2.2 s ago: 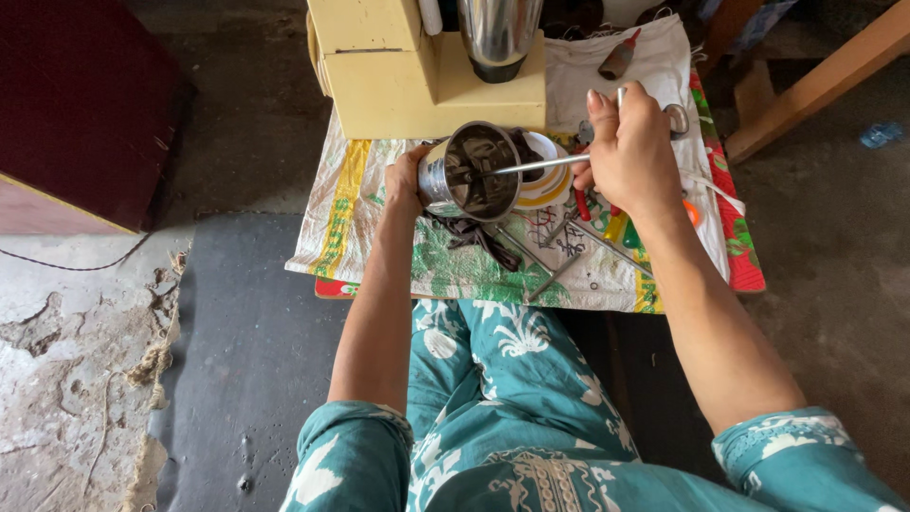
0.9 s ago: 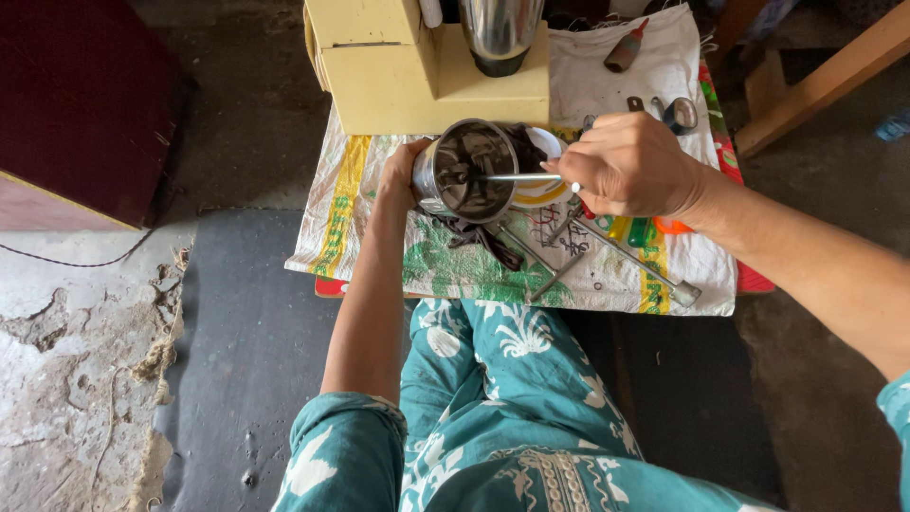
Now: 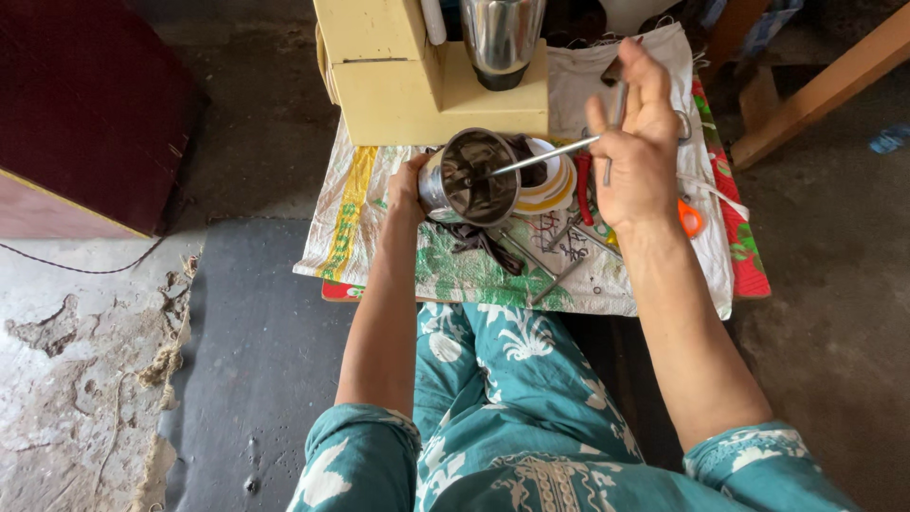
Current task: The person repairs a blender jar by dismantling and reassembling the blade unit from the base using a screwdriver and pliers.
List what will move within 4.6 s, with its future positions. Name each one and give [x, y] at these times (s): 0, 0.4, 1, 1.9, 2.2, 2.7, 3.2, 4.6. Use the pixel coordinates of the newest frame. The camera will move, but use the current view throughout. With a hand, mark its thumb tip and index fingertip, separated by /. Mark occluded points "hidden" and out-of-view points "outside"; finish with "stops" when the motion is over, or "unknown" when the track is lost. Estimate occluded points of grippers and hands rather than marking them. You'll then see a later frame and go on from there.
medium steel jar without handle: [471, 178] [472, 179] [470, 183] [470, 185] [470, 184] [472, 186] [468, 191] [494, 204]
T-handle socket wrench: [555, 152] [542, 173] [538, 177] [534, 182] [533, 183] [536, 187] [531, 189] [554, 169]
left hand: [426, 157]/[435, 157] [425, 161]/[436, 155] [427, 162]/[437, 162] [431, 161]/[441, 164] [431, 159]/[441, 162] [432, 159]/[442, 166] [436, 158]/[445, 164] [446, 176]/[456, 169]
right hand: [593, 147]/[619, 45] [578, 131]/[600, 109] [563, 140]/[587, 136] [559, 157]/[579, 164] [561, 159]/[578, 166] [564, 163]/[581, 172] [569, 165]/[585, 171] [472, 274]/[499, 184]

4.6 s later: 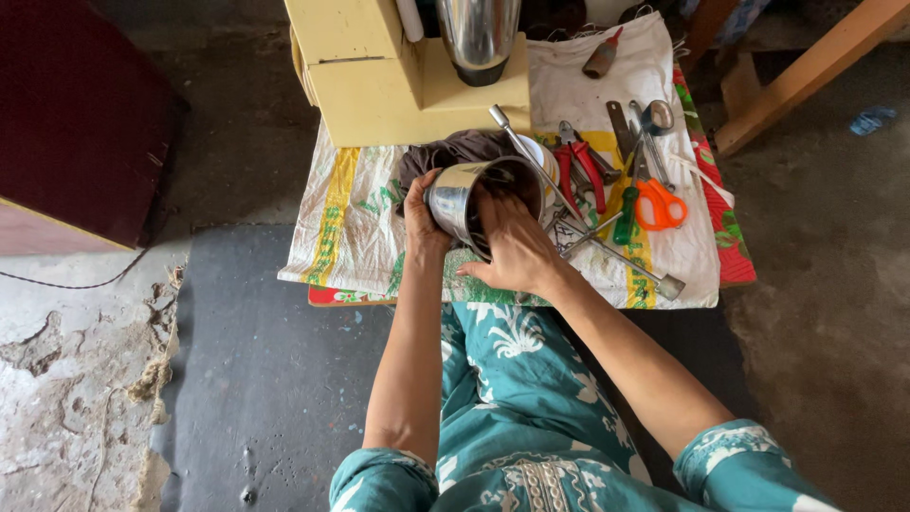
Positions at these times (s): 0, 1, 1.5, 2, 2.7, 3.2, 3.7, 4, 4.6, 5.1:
medium steel jar without handle: [481, 201] [497, 197] [491, 191] [482, 180] [589, 53] [567, 51] [581, 49] stops
large steel jar with white handle: [479, 37] [479, 37] [479, 37] [479, 37] [479, 37] [479, 37] [458, 39] [465, 77] [479, 146] [467, 168]
white plastic lid: hidden hidden hidden hidden hidden hidden hidden [493, 40] [512, 105] [554, 124]
left hand: [431, 171]/[441, 164] [441, 165]/[459, 152] [435, 167]/[452, 154] [426, 166]/[442, 150] [423, 153]/[438, 166] [452, 172]/[442, 181] [439, 173]/[436, 183] [405, 177]/[408, 172] [450, 117]/[418, 144] [441, 158]/[410, 175]
right hand: [460, 273]/[485, 180] [465, 231]/[483, 189] [456, 238]/[481, 175] [448, 244]/[478, 165] [573, 96]/[584, 102] [552, 53]/[587, 25] [473, 26]/[490, 17] [475, 118]/[492, 119] [512, 181]/[517, 158] [538, 167]/[576, 132]

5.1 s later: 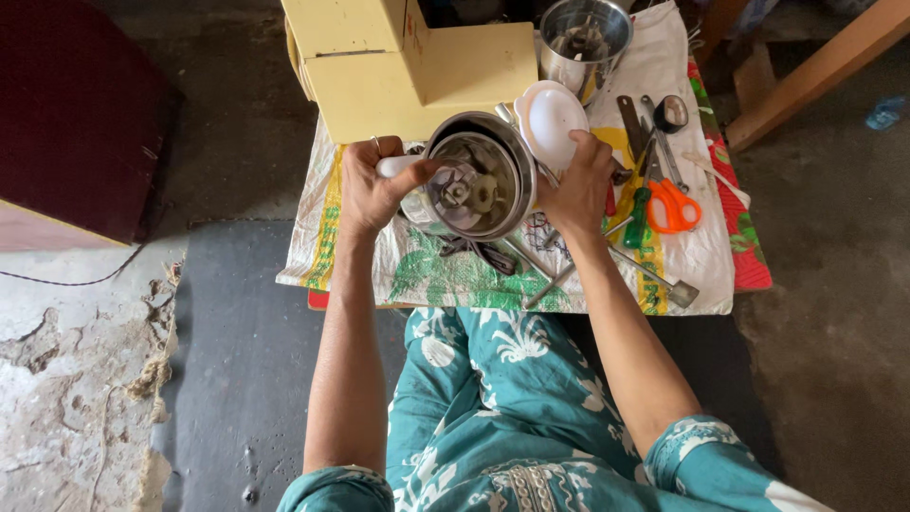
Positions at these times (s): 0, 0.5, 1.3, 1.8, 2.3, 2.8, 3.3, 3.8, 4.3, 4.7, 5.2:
large steel jar with white handle: [458, 178] [462, 189] [474, 188] [466, 186] [470, 177] [465, 177] [468, 185] [470, 192] [459, 189] stops
small steel grinder jar: [475, 182] [481, 196] [495, 194] [486, 190] [489, 180] [481, 182] [477, 192] [480, 200] [476, 191] stops
small white plastic blade piece: [483, 192] [492, 202] [509, 202] [536, 185] [556, 333] hidden hidden hidden hidden hidden hidden
metal blender blade: [456, 191] [462, 199] [475, 199] [466, 195] [471, 190] [464, 190] [467, 192] [467, 203] [550, 161] [483, 197] [468, 196]
left hand: [434, 164]/[402, 181] [448, 171]/[417, 178] [466, 167]/[435, 168] [453, 161]/[420, 164] [452, 159]/[422, 158] [445, 150]/[418, 154] [452, 152]/[413, 165] [454, 139]/[432, 165] [434, 145]/[404, 165] [438, 147]/[418, 165] [436, 149]/[409, 167]
right hand: [536, 169]/[575, 134] [520, 203]/[524, 178] [516, 215]/[522, 196] [545, 198]/[554, 191] [556, 202]/[555, 207] [568, 189]/[573, 186] [470, 218]/[468, 164] [468, 214]/[475, 185] [540, 178]/[548, 149] [486, 211]/[491, 180] [467, 209]/[473, 178]

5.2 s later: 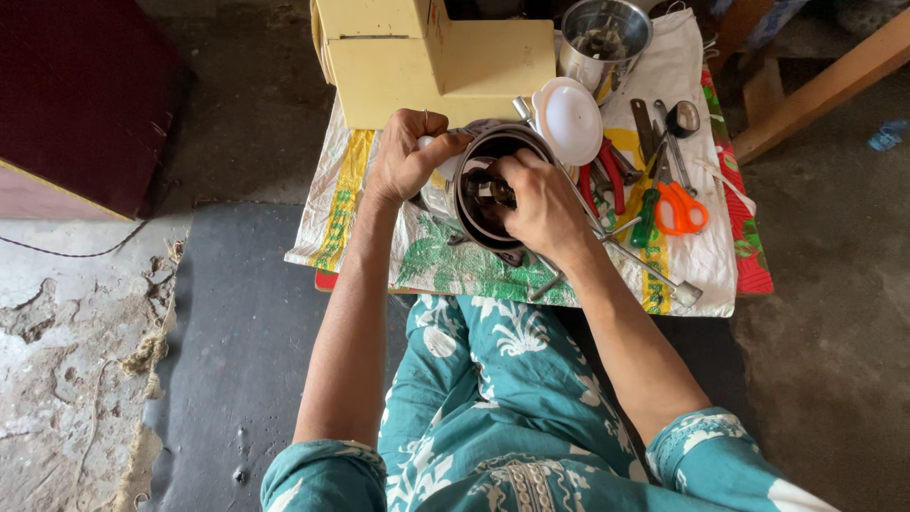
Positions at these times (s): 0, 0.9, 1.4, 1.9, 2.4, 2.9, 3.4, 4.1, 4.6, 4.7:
large steel jar with white handle: [483, 182] [488, 183] [488, 182] [486, 181] [467, 177] [470, 180] [462, 186] [458, 163] [455, 49] [477, 43]
small steel grinder jar: [495, 188] [498, 187] [499, 187] [505, 184] [512, 181] [534, 39] [468, 64] [486, 48] [597, 17] [624, 20]
metal blender blade: [491, 189] [485, 188] [486, 188] [487, 189] [505, 185] hidden hidden [482, 57] [492, 97] [494, 105]
left hand: [463, 140]/[434, 157] [469, 141]/[433, 155] [469, 139]/[433, 152] [472, 139]/[430, 151] [459, 132]/[456, 138] [430, 142]/[399, 160] [420, 150]/[408, 167] [400, 129]/[383, 159] [370, 14]/[375, 42] outside/[398, 35]
right hand: [488, 202]/[497, 172] [522, 206]/[507, 185] [485, 212]/[490, 168] [484, 199]/[494, 173] [498, 194]/[499, 171] [559, 19]/[568, 3] [486, 61]/[483, 40] [492, 100]/[502, 58] [597, 31]/[617, 16] [609, 43]/[634, 30]

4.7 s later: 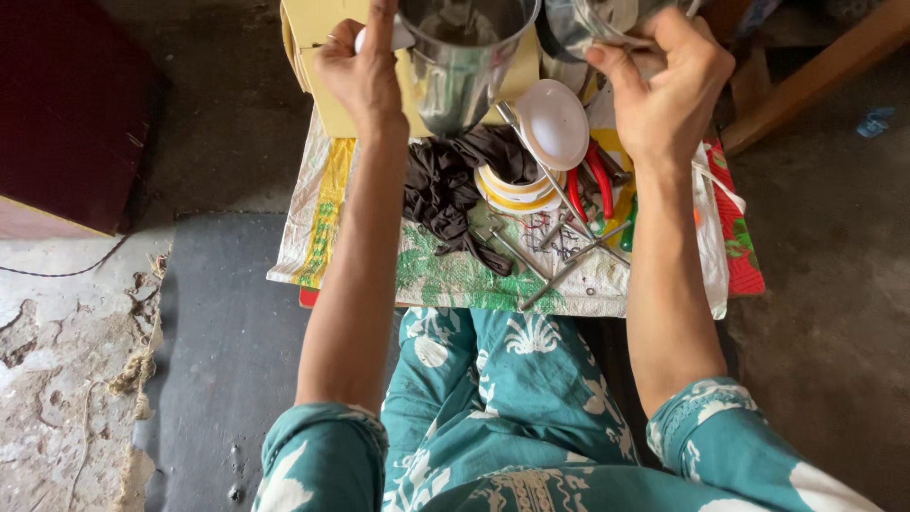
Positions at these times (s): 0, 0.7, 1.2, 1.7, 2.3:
large steel jar with white handle: [458, 50] [470, 36] stops
small steel grinder jar: [604, 24] [509, 172] [483, 179] stops
metal blender blade: [478, 110] [496, 172] [470, 186] [466, 181] [551, 190]
left hand: [376, 4]/[378, 41] [415, 120]/[379, 60] [504, 211]/[447, 149] stops
right hand: [590, 48]/[615, 35] [518, 216]/[526, 202] [519, 218]/[518, 188] [476, 195]/[478, 175] [559, 186]/[548, 190]

